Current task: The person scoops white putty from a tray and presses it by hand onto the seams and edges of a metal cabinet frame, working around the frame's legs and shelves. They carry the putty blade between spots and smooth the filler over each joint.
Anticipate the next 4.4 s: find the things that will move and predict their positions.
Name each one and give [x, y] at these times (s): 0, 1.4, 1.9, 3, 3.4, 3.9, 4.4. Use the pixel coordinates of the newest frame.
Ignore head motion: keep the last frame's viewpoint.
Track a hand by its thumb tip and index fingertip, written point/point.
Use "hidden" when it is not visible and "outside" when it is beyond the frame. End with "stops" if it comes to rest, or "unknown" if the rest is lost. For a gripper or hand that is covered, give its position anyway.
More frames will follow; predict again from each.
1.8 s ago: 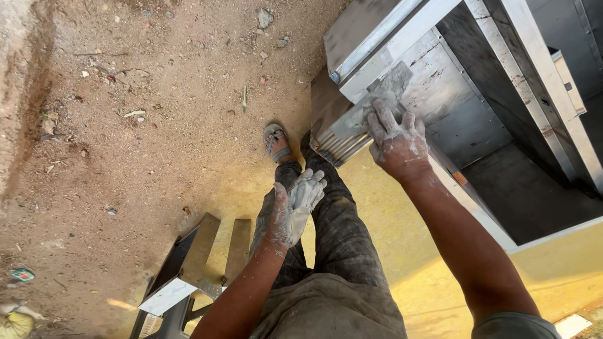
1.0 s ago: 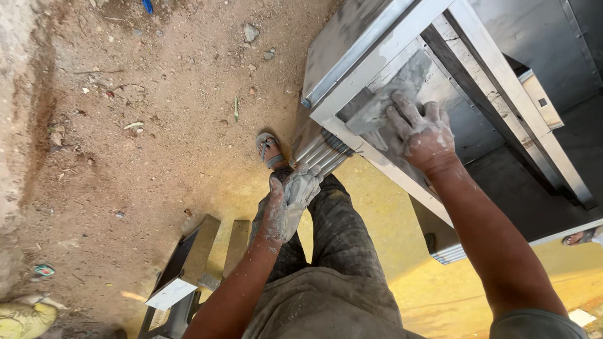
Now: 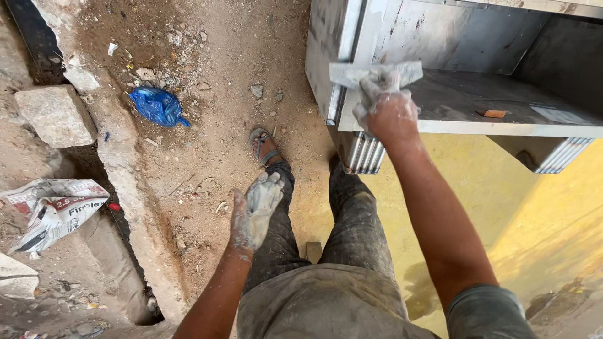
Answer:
wide metal putty blade: [376, 77] [372, 145] [393, 131] [444, 133] [389, 119] [352, 166] [371, 137]
left hand: [233, 191]/[266, 173] [296, 186]/[319, 180] [320, 184]/[340, 180] [359, 177]/[379, 178] [307, 186]/[330, 181] [252, 183]/[282, 173] [277, 181]/[302, 177]
right hand: [360, 111]/[368, 85] [356, 168]/[364, 146] [374, 164]/[383, 146] [425, 160]/[434, 144] [378, 154]/[378, 135] [342, 187]/[342, 163] [351, 171]/[359, 149]

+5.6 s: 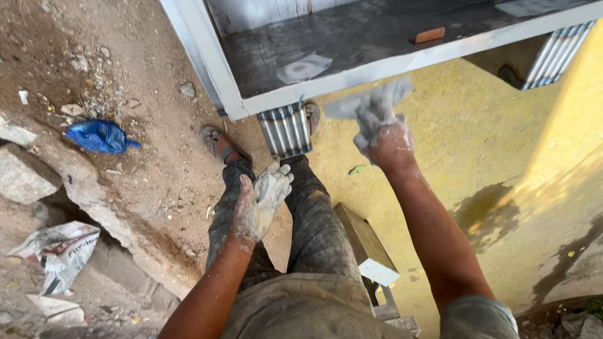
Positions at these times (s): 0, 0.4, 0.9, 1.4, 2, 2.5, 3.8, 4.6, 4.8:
wide metal putty blade: [369, 102] [404, 71] [428, 105] [392, 75] [259, 163] [278, 87] [267, 213] [364, 194] [303, 246]
left hand: [241, 177]/[276, 164] [250, 172]/[283, 159] [255, 166]/[290, 154] [209, 174]/[246, 157] [184, 132]/[207, 112] [194, 167]/[220, 148] [193, 160]/[209, 142] [174, 327]/[255, 205] outside/[220, 222]
right hand: [361, 137]/[362, 111] [391, 112]/[394, 84] [426, 129]/[438, 96] [369, 94]/[368, 79] [256, 188]/[259, 171] [289, 113]/[295, 102] [279, 225]/[285, 213] [370, 252]/[353, 201] [314, 310]/[282, 239]

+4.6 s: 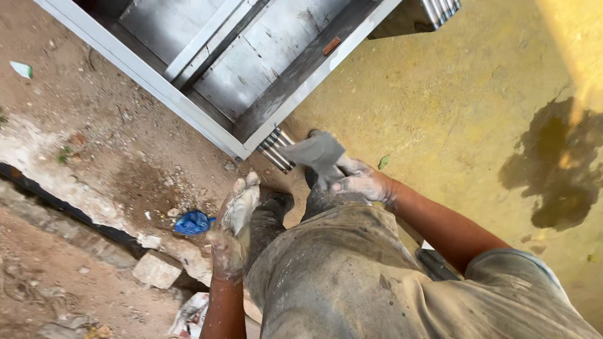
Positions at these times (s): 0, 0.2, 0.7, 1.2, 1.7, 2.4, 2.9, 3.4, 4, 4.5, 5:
wide metal putty blade: [316, 154] [257, 181] [3, 300] outside outside hidden hidden outside outside outside outside
left hand: [209, 233]/[241, 180] [178, 249]/[210, 180] outside outside unknown
right hand: [336, 187]/[317, 164] [277, 211]/[250, 184] [36, 291]/[15, 289] outside outside unknown

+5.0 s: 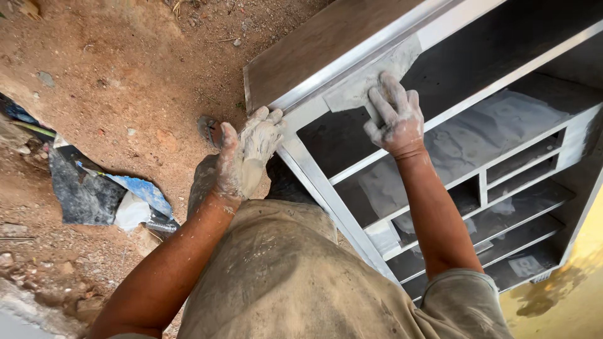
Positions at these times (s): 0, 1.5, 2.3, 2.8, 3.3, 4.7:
wide metal putty blade: [375, 79] [254, 174] [285, 169] [283, 193] [305, 221] [243, 157]
left hand: [221, 127]/[269, 109] outside/[304, 26] [297, 26]/[301, 74] [333, 102]/[326, 137] [367, 126]/[346, 156] [376, 35]/[331, 80]
right hand: [377, 131]/[377, 100] [220, 188]/[245, 172] [246, 186]/[272, 175] [254, 199]/[279, 189] [282, 219]/[302, 219] [196, 157]/[229, 153]

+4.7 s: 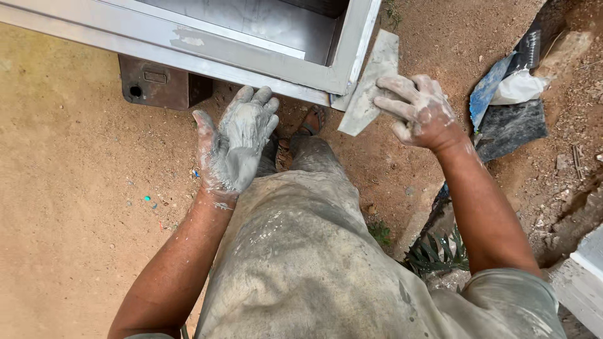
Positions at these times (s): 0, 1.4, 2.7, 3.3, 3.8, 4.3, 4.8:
wide metal putty blade: [373, 84] [183, 119] [347, 30] [313, 113] [295, 82] [238, 112] [254, 122]
left hand: [191, 113]/[249, 87] outside/[77, 67] [154, 155]/[191, 110] [241, 130]/[290, 71] [260, 154]/[261, 128] [260, 160]/[253, 157] [269, 167]/[261, 157]
right hand: [396, 123]/[376, 103] [176, 153]/[185, 121] [371, 36]/[380, 30] [332, 152]/[298, 119] [331, 131]/[306, 75] [370, 67]/[382, 14] [366, 76]/[384, 31]

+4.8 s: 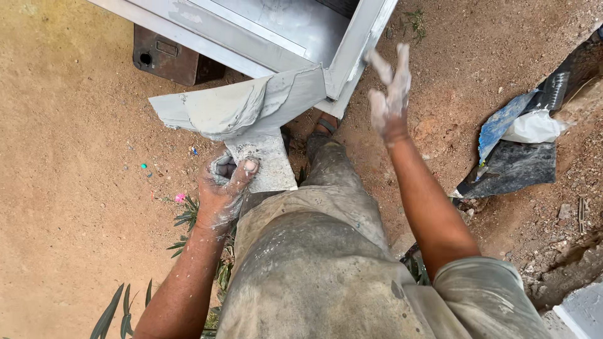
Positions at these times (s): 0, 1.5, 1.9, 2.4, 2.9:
wide metal putty blade: [247, 117] [217, 63] [159, 44] [141, 39] [138, 118]
left hand: [253, 165]/[249, 154] [196, 115]/[198, 102] [129, 88]/[145, 76] [112, 82]/[128, 72] [63, 110]/[107, 109]
right hand: [374, 91]/[398, 49] [321, 159]/[338, 141] [317, 127]/[353, 124] [298, 122]/[338, 125] [193, 154]/[237, 153]

